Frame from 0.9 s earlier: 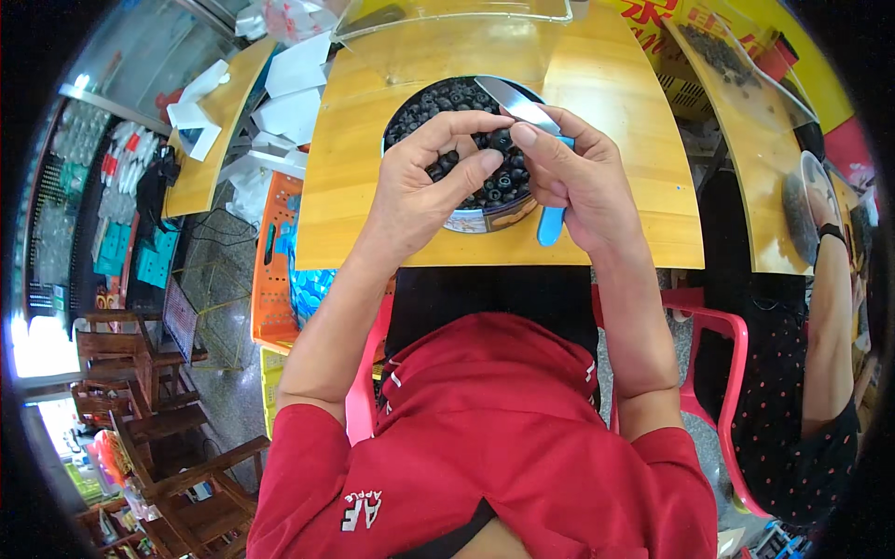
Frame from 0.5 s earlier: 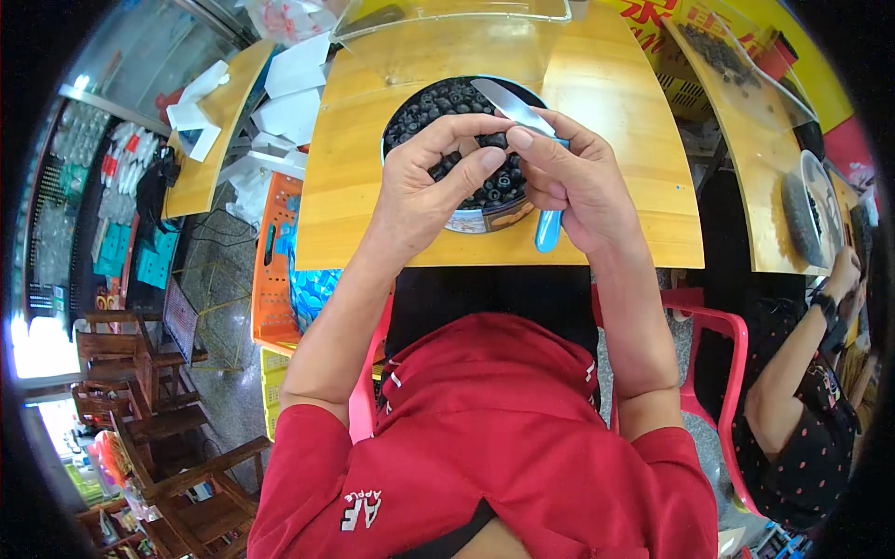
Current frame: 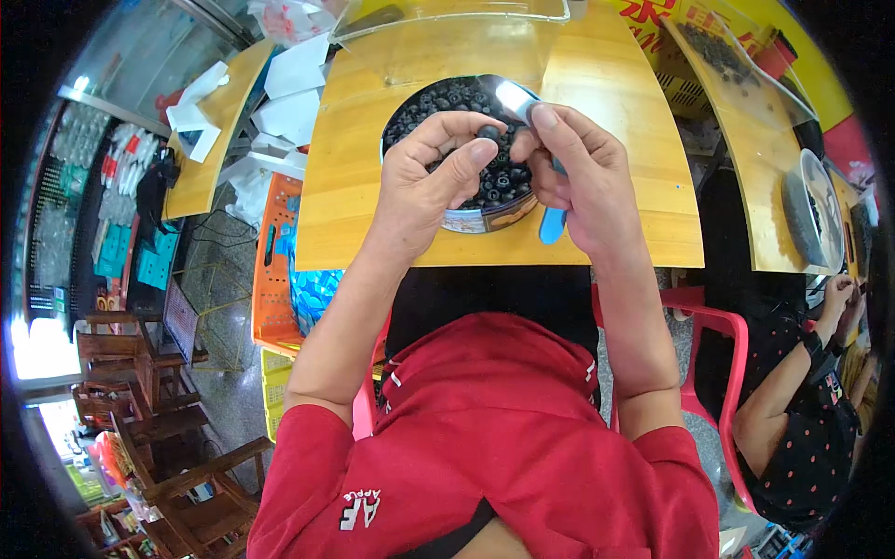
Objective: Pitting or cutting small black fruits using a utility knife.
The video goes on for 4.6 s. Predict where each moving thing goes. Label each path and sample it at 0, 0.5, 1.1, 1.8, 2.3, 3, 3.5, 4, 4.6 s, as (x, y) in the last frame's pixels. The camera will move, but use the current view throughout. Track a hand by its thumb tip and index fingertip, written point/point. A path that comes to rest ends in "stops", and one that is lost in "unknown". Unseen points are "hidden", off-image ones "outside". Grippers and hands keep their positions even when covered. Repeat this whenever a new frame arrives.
blue-handled knife: (548, 136) (536, 149) (563, 127) (568, 125) (546, 134) (548, 136) stops
small black fruit: (489, 134) (461, 127) (430, 119) hidden hidden hidden hidden hidden hidden
small black fruit: hidden hidden hidden (460, 147) (505, 140) (500, 135) (497, 132) (495, 138) (502, 142)
left hand: (490, 147)/(495, 131) (489, 153)/(492, 137) (415, 106)/(442, 116) (477, 152)/(472, 143) (490, 133)/(499, 131) (505, 146)/(507, 134) (491, 137)/(493, 128) (486, 140)/(487, 137) (499, 146)/(500, 134)
right hand: (543, 119)/(516, 110) (519, 136)/(494, 120) (558, 108)/(530, 101) (564, 105)/(538, 103) (528, 119)/(508, 118) (522, 126)/(511, 122) (534, 123)/(514, 117) (527, 134)/(505, 127) (521, 128)/(507, 121)

